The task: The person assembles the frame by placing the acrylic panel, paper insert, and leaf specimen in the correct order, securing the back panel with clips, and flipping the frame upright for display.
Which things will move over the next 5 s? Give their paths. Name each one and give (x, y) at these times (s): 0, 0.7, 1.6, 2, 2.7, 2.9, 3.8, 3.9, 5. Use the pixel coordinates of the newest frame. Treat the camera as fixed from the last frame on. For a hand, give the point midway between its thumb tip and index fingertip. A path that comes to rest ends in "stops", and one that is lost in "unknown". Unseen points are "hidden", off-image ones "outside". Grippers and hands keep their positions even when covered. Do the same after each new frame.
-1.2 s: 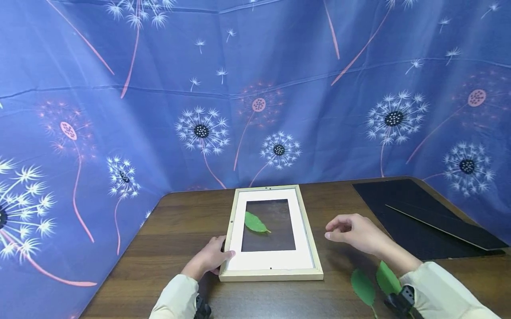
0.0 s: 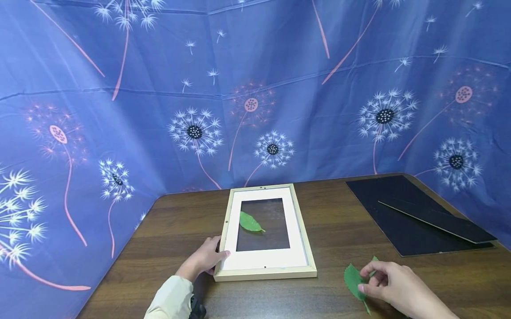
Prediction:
small dark green leaf: (354, 282) (355, 282) (347, 270) (334, 241) (295, 215) (287, 211) (268, 206) (266, 208) (260, 208)
right hand: (366, 285) (372, 306) (373, 288) (357, 260) (315, 229) (306, 224) (285, 216) (283, 217) (278, 215)

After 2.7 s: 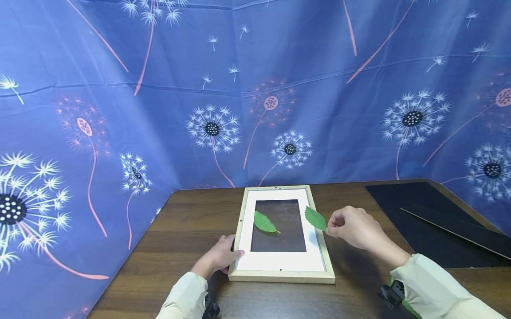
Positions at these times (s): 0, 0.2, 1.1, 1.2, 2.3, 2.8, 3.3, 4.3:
small dark green leaf: (315, 219) (307, 214) (285, 208) (283, 210) (276, 209) stops
right hand: (336, 234) (326, 229) (302, 219) (300, 219) (295, 217) (303, 214) (317, 214) (353, 224)

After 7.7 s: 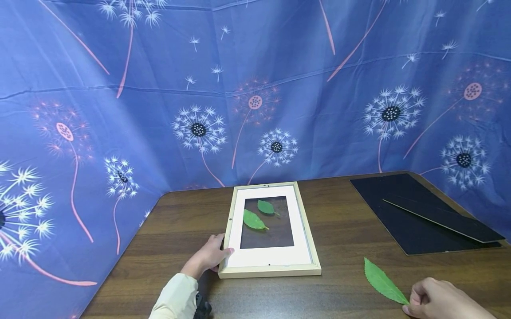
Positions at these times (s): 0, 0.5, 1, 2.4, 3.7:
long green leaf: hidden hidden (367, 264) (285, 221) (275, 227)

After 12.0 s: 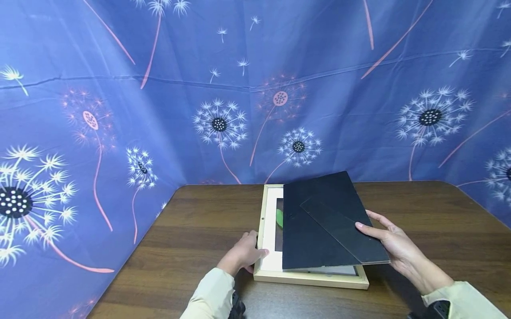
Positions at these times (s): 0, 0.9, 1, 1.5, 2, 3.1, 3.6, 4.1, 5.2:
black back panel with stand: (327, 222) (315, 223) (313, 223) (306, 223) stops
left hand: (267, 246) (269, 248) (269, 247) (268, 245) (269, 247) (269, 242) (295, 255) (296, 258) (288, 252)
right hand: (367, 218) (353, 220) (351, 220) (342, 222) (344, 229) (321, 264) (319, 264) (319, 266) (342, 219)

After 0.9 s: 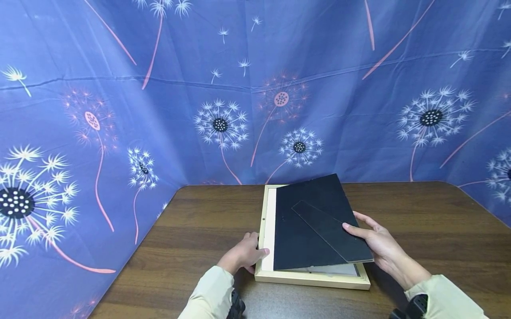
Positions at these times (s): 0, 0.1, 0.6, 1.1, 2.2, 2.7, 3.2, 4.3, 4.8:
black back panel with stand: (316, 223) (314, 223) (307, 224) stops
left hand: (270, 248) (270, 248) (270, 246) (271, 247) (271, 242) (297, 255) (298, 259) (289, 253) (291, 255)
right hand: (354, 220) (352, 220) (344, 222) (345, 230) (322, 264) (320, 264) (320, 267) (343, 220) (347, 217)

